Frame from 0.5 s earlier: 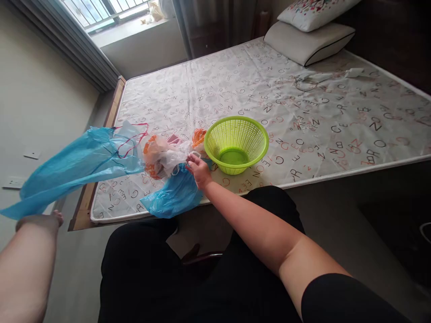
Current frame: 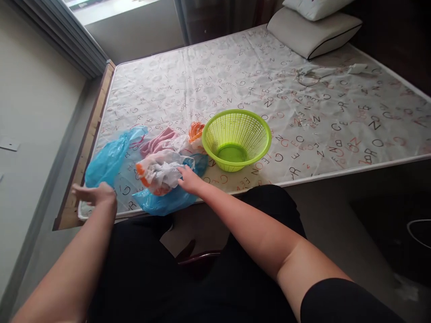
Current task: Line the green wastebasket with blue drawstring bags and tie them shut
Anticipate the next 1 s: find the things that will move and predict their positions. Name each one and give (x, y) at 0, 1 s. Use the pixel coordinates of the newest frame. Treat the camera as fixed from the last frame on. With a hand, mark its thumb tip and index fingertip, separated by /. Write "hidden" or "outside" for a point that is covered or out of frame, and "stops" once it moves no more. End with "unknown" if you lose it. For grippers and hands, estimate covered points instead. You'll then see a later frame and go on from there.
blue drawstring bag: (111, 160) (124, 143)
white and orange plastic bag: (160, 171) (121, 159)
left hand: (118, 174)/(94, 169) (166, 164)/(161, 153)
right hand: (178, 182)/(175, 168) (193, 184)/(195, 176)

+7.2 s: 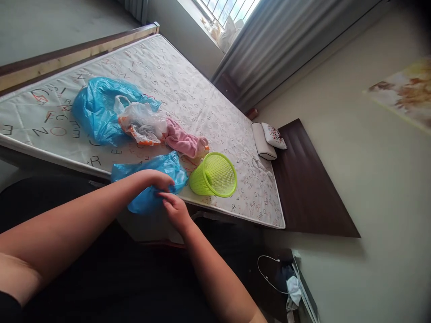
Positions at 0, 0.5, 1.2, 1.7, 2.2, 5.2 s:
blue drawstring bag: (150, 179) (159, 216) (178, 209) (177, 208) (177, 205) (223, 176)
right hand: (163, 200)/(157, 196) (184, 206)/(186, 202) (194, 203)/(190, 206) (184, 227)/(185, 228) (203, 204)/(206, 188) (251, 196)/(252, 194)

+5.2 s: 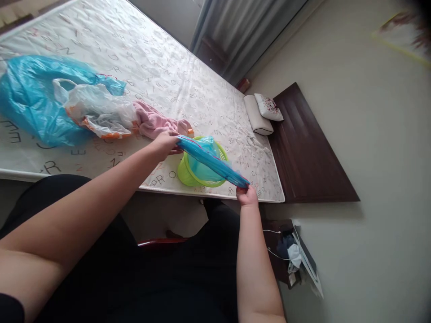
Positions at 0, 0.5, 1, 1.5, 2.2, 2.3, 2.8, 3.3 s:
blue drawstring bag: (209, 161) (205, 166) (207, 167) (208, 171) (202, 171) (204, 168) (203, 169) (195, 173)
green wastebasket: (201, 163) (201, 163) (201, 163) (201, 163) (201, 163) (201, 163) (201, 163) (195, 173)
left hand: (186, 141)/(184, 137) (210, 154)/(205, 153) (205, 149)/(201, 150) (189, 156)/(191, 148) (193, 150)/(182, 152) (189, 145)/(180, 146) (189, 143)/(185, 143) (185, 140)/(183, 146)
right hand: (244, 179)/(245, 176) (211, 172)/(218, 149) (210, 167)/(232, 145) (225, 172)/(230, 172) (226, 185)/(227, 184) (231, 178)/(232, 178) (231, 173)/(233, 174) (227, 170)/(229, 173)

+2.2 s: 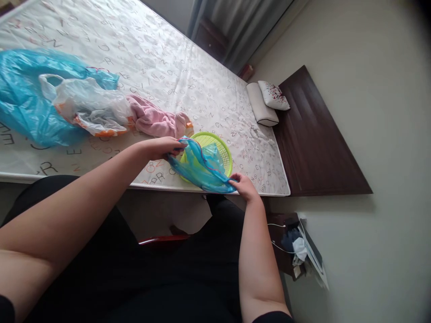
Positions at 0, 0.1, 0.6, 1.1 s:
green wastebasket: (205, 159) (205, 159) (205, 159) (195, 170)
left hand: (191, 146)/(180, 148) (187, 140)/(177, 142) (186, 138)/(183, 138) (182, 135)/(181, 142)
right hand: (228, 181)/(229, 179) (233, 173)/(234, 173) (233, 168)/(235, 169) (229, 165)/(231, 168)

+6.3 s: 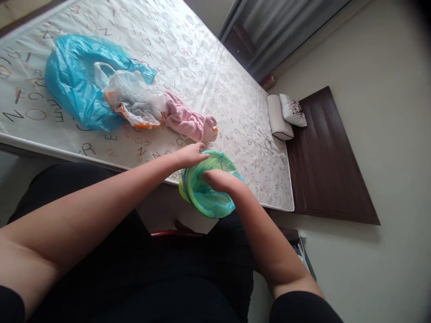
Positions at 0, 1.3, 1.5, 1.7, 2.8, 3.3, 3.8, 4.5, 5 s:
blue drawstring bag: (212, 187) (208, 172) (210, 180) (210, 180) (210, 180) (211, 195) (207, 189) (210, 170) (209, 168)
white and orange plastic bag: (133, 99) (143, 91) (164, 88) (289, 133) (268, 191) (222, 192) stops
green wastebasket: (209, 185) (208, 173) (206, 175) (206, 175) (206, 175) (209, 193) (207, 189) (212, 173) (213, 173)
left hand: (209, 156)/(205, 150) (164, 112)/(164, 118) (164, 113)/(166, 112) (226, 155)/(232, 155) (242, 157)/(241, 167) (199, 138)/(196, 138) (205, 163)/(198, 165) (198, 143)/(194, 142) (202, 136)/(199, 138)
right hand: (202, 179)/(205, 182) (247, 183)/(246, 180) (250, 187)/(274, 181) (242, 182)/(278, 161) (252, 174)/(264, 164) (234, 181)/(227, 171) (231, 194)/(223, 192) (230, 194)/(233, 195) (227, 192)/(230, 194)

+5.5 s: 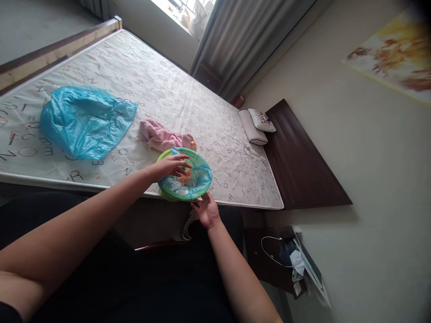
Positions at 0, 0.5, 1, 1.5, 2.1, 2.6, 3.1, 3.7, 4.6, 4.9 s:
green wastebasket: (185, 176) (188, 176) (184, 175) (177, 174) (172, 176) stops
left hand: (190, 164)/(190, 159) (181, 170)/(191, 164) (184, 176)/(196, 165) (189, 169)/(196, 158) (180, 146)/(181, 140) (172, 145)/(179, 140) (172, 144)/(174, 131) (173, 136)/(180, 119) (209, 162)/(197, 191) (211, 180)/(207, 186)
right hand: (207, 191)/(203, 190) (214, 190)/(214, 186) (210, 180)/(212, 179) (208, 183)/(210, 179) (207, 182)/(210, 182) (219, 175)/(225, 177) (235, 164)/(239, 160) (258, 159)/(262, 157) (202, 180)/(202, 180) (216, 168)/(217, 170)

